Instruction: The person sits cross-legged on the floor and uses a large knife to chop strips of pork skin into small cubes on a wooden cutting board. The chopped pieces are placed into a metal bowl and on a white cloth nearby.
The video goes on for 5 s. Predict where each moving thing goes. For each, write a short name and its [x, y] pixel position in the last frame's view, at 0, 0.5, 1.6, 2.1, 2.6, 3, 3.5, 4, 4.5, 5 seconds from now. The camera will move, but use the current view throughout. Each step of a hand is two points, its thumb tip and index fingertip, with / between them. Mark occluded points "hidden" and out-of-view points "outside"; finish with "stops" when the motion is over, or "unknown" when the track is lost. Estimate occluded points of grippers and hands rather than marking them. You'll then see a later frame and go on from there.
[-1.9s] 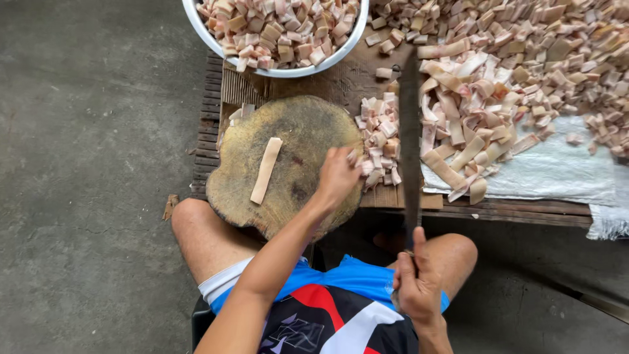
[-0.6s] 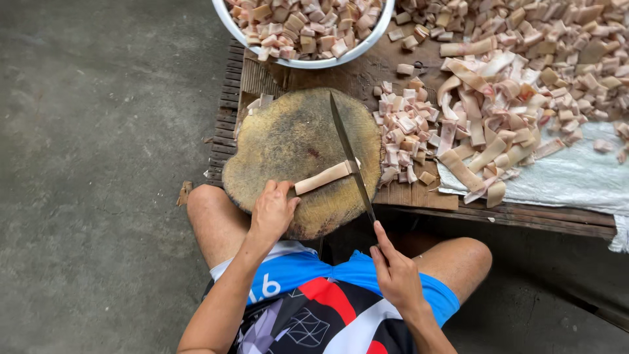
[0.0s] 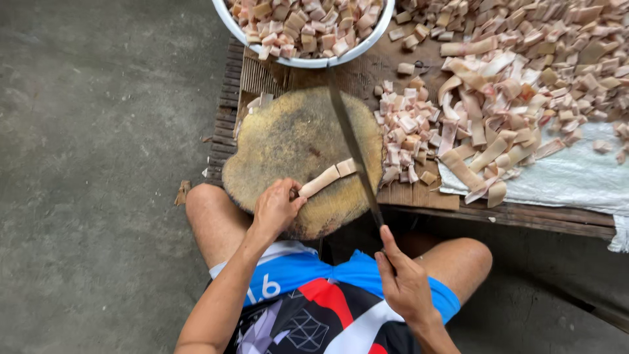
large machete knife: [362, 172] [342, 177] [437, 197] [537, 195] [570, 204] [569, 192] [573, 189] [599, 203] [582, 201] [594, 197]
straight pale pork skin strip: [326, 178] [327, 179] [359, 166] hidden hidden hidden hidden hidden hidden hidden
bunch of pork skin strips: [486, 72] [486, 72] [486, 72] [486, 72] [478, 83] [485, 96] [506, 112] [566, 82] [326, 175] [321, 170]
small handful of pork skin strips: [469, 47] [469, 47] [469, 47] [469, 47] [469, 47] [469, 47] [469, 47] [469, 47] [469, 47] [478, 60]
left hand: [305, 198]/[298, 189] [302, 195]/[297, 189] [373, 182]/[351, 157] [457, 127]/[462, 110] [498, 87]/[462, 74] [504, 118]/[473, 98] [518, 123]/[513, 108] [615, 80]/[628, 51] [356, 178]/[342, 143] [472, 82]/[489, 65]
right hand: [379, 258]/[387, 230] [368, 266]/[373, 236] [427, 262]/[448, 232] [498, 265]/[526, 245] [533, 256]/[546, 239] [533, 244]/[543, 226] [535, 242]/[545, 225] [556, 248]/[563, 233] [544, 257]/[558, 237] [555, 248]/[565, 228]

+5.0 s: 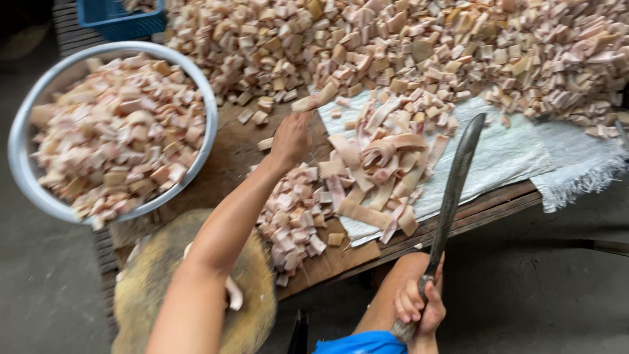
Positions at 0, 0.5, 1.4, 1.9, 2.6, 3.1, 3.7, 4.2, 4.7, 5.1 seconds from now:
large machete knife: [448, 211] [466, 203] [472, 224] [314, 269] [223, 288] [234, 288] [250, 287] [213, 265] [230, 272] [237, 286]
small handful of pork skin strips: [314, 98] [334, 128] [327, 179] [200, 267] hidden hidden hidden hidden hidden hidden
pink pork skin strip: hidden hidden hidden [186, 338] [186, 338] [232, 292] [255, 256] [243, 261] [244, 269] [248, 275]
left hand: [304, 135]/[310, 113] [338, 131]/[327, 130] [312, 210]/[318, 186] [190, 304]/[168, 291] [355, 188]/[350, 179] [205, 346]/[207, 324] [221, 289]/[221, 276] [207, 303]/[209, 294] [210, 302]/[211, 292] [210, 300]/[213, 290]
right hand: [433, 284]/[437, 254] [445, 277]/[447, 247] [452, 295]/[461, 268] [332, 347]/[341, 300] outside/[274, 346] outside/[276, 331] outside/[285, 327] outside/[271, 346] outside/[276, 332] outside/[272, 320]

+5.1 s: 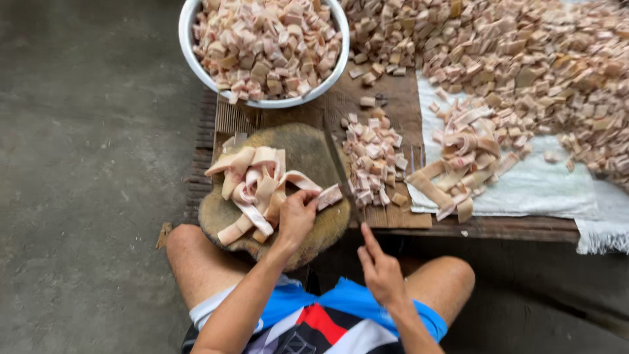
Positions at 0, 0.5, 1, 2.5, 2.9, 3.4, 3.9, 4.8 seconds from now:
large machete knife: [345, 187] [340, 182] [336, 189] [344, 180] [358, 157] [362, 172] [346, 190] [343, 186]
curved pale pork skin strip: [298, 179] [298, 179] [298, 179] [321, 189] [322, 184] [318, 185] [316, 189] [325, 188]
left hand: [315, 192]/[317, 187] [320, 189]/[319, 182] [323, 190]/[321, 180] [304, 213]/[290, 199] [304, 198]/[296, 198] [296, 195]/[299, 192] [297, 189]/[301, 187] [306, 192]/[310, 188]
right hand: [361, 249]/[366, 222] [351, 244]/[356, 216] [351, 246]/[351, 221] [355, 240]/[359, 215] [372, 253]/[380, 225] [372, 244]/[378, 215] [358, 250]/[361, 224] [358, 252]/[361, 225]

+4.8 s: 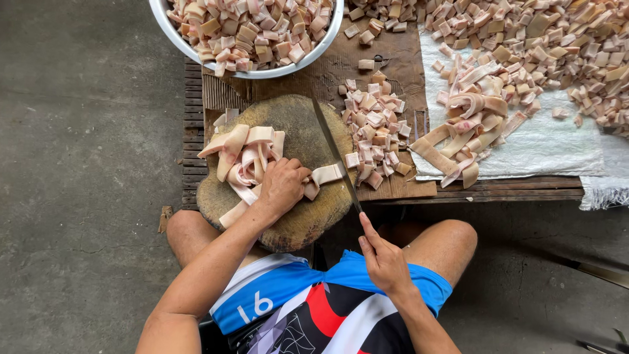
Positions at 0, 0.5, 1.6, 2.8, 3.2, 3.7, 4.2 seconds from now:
large machete knife: [343, 172] [340, 174] [343, 177] [335, 165] [355, 131] [373, 154] [365, 166]
flat pale pork skin strip: [278, 144] [278, 144] [304, 156] [318, 166] [325, 155] [322, 161] [323, 155]
left hand: [304, 179]/[308, 175] [304, 178]/[304, 176] [311, 184]/[306, 181] [296, 177]/[293, 176] [294, 163]/[296, 165] [302, 160]/[305, 160] [307, 160]/[307, 158]
right hand: [361, 240]/[363, 212] [354, 238]/[357, 211] [356, 235]/[362, 207] [349, 234]/[353, 207] [372, 239]/[382, 212] [385, 240]/[394, 211] [377, 241]/[383, 213]

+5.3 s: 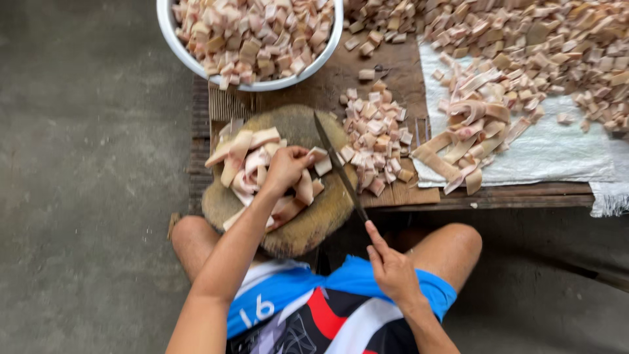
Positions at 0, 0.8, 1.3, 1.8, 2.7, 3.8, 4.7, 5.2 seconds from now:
large machete knife: [346, 182] [333, 135] [337, 185] [335, 183] [334, 183] [352, 178] [361, 143] [366, 162]
tan pork skin strip: hidden [317, 187] [317, 187] [317, 187] [322, 191] [322, 167] [318, 159] [335, 166]
left hand: [308, 150]/[307, 151] [309, 159]/[306, 145] [306, 169]/[308, 168] [308, 169]/[310, 173] [313, 170]/[312, 170] [316, 186]/[306, 181] [308, 165]/[308, 162] [325, 169]/[329, 165]
right hand: [369, 248]/[370, 222] [368, 252]/[378, 226] [359, 251]/[359, 223] [356, 246]/[356, 219] [356, 247]/[353, 220] [372, 246]/[374, 217] [378, 247]/[387, 219] [378, 234]/[384, 207]

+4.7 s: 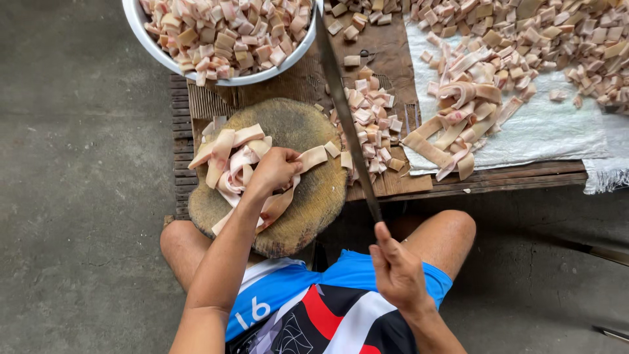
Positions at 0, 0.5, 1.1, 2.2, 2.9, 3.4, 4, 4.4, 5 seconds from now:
large machete knife: [354, 143] [360, 161] [341, 171] [344, 168] [354, 191] [355, 197] [337, 178] [349, 141] [348, 154]
tan pork skin strip: [311, 158] [328, 165] [321, 170] [322, 163] hidden hidden hidden hidden hidden
long pork skin strip: [277, 206] [277, 206] [277, 206] [277, 206] [304, 206] [332, 180] [305, 184] [302, 180] [320, 173]
left hand: [300, 164]/[301, 161] [318, 169]/[323, 163] [307, 171]/[308, 164] [316, 169]/[306, 153] [298, 208]/[297, 200] [313, 172]/[321, 163] [288, 191]/[289, 181] [293, 185]/[294, 177] [311, 176]/[315, 168]
right hand: [372, 248]/[381, 220] [373, 234]/[378, 207] [361, 233]/[365, 205] [359, 234]/[363, 208] [358, 251]/[373, 219] [368, 249]/[370, 221] [357, 240]/[358, 218] [372, 246]/[379, 217] [369, 248]/[372, 222]

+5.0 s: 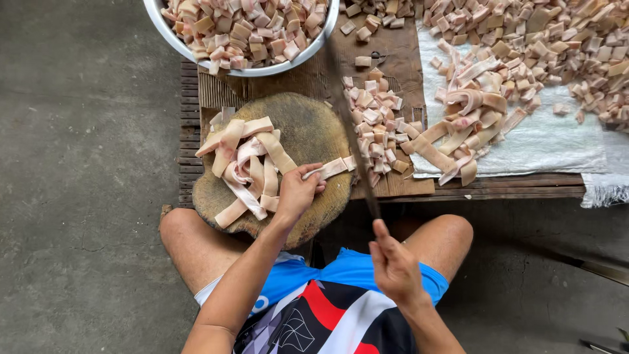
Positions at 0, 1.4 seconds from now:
large machete knife: [356, 152] [342, 166]
left hand: [317, 173]/[320, 166] [308, 174]/[304, 166]

